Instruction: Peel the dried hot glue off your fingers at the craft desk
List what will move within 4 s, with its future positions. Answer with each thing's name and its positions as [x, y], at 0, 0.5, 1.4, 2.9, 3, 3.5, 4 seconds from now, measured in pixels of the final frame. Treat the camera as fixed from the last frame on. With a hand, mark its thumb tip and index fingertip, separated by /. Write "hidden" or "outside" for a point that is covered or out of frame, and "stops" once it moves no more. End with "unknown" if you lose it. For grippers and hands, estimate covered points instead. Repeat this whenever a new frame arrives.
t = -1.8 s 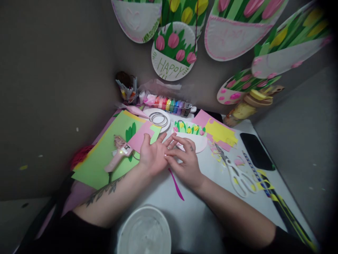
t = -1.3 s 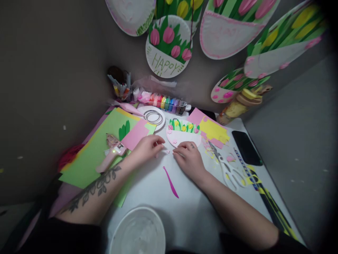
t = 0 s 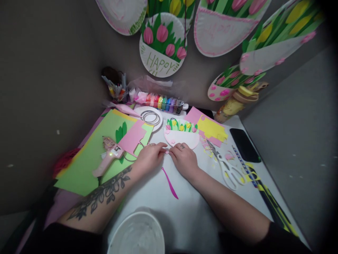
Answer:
white lidded cup with green logo: [136, 235] [136, 235] [136, 235] [174, 223] [182, 227] [189, 225] [189, 226]
small pale pink glue bit: [167, 152] [167, 151] [166, 151] [160, 153] stops
left hand: [163, 152]/[168, 146] [162, 151]/[167, 146] [160, 150]/[166, 143] [159, 154]/[158, 154] stops
right hand: [170, 151]/[170, 153] [173, 152]/[171, 153] [173, 154]/[168, 153] [162, 228]/[163, 186] [173, 245]/[180, 198] [178, 228]/[199, 208] [178, 213]/[194, 201]

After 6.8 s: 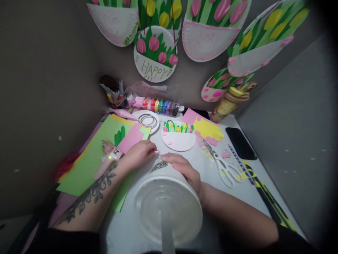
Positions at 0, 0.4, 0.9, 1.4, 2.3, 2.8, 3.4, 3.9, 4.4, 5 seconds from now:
white lidded cup with green logo: [167, 201] [173, 194] [179, 208] [188, 217] [184, 214] [184, 217] [184, 220] [175, 223] [137, 234] [137, 234]
left hand: [156, 152]/[157, 154] [155, 151]/[157, 154] [155, 153]/[156, 155] [154, 152]/[156, 157] [155, 153]/[156, 155] [154, 152]/[156, 154] [157, 152]/[156, 154] [156, 152]/[156, 154] [157, 148]/[157, 151] [164, 152]/[162, 153]
right hand: [165, 190]/[173, 166] [168, 189]/[177, 164] [169, 201]/[176, 178] [179, 190]/[181, 185] [171, 201]/[181, 187] unknown

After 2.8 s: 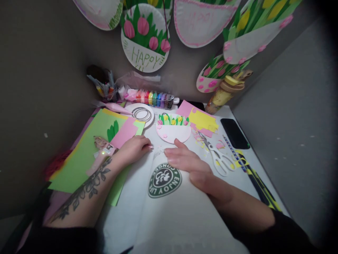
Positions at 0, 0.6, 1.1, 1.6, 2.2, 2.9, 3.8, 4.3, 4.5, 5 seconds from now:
white lidded cup with green logo: [177, 209] [177, 212] [168, 216] [129, 229] stops
small pale pink glue bit: [151, 147] [152, 146] [151, 146] [152, 142] [157, 145] [159, 147] [160, 142] [158, 141] [160, 141] hidden
left hand: [148, 146]/[151, 149] [151, 146]/[151, 148] [151, 146]/[151, 148] [151, 142]/[152, 145] [158, 145]/[157, 147] [159, 147]/[158, 149] [162, 144]/[161, 149] [160, 139]/[157, 148] [161, 141]/[159, 149] [142, 134]/[162, 135]

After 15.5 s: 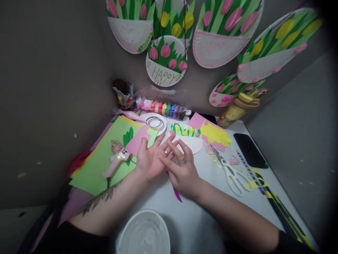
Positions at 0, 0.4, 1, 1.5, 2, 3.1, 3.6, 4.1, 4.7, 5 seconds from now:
right hand: [171, 166]/[158, 157] [169, 167]/[157, 160] [169, 167]/[156, 161] [169, 166]/[157, 159] [169, 166]/[158, 157] [165, 166]/[158, 160] [160, 174]/[156, 160] [163, 171]/[157, 160] [162, 171]/[157, 160] [160, 173]/[157, 160]

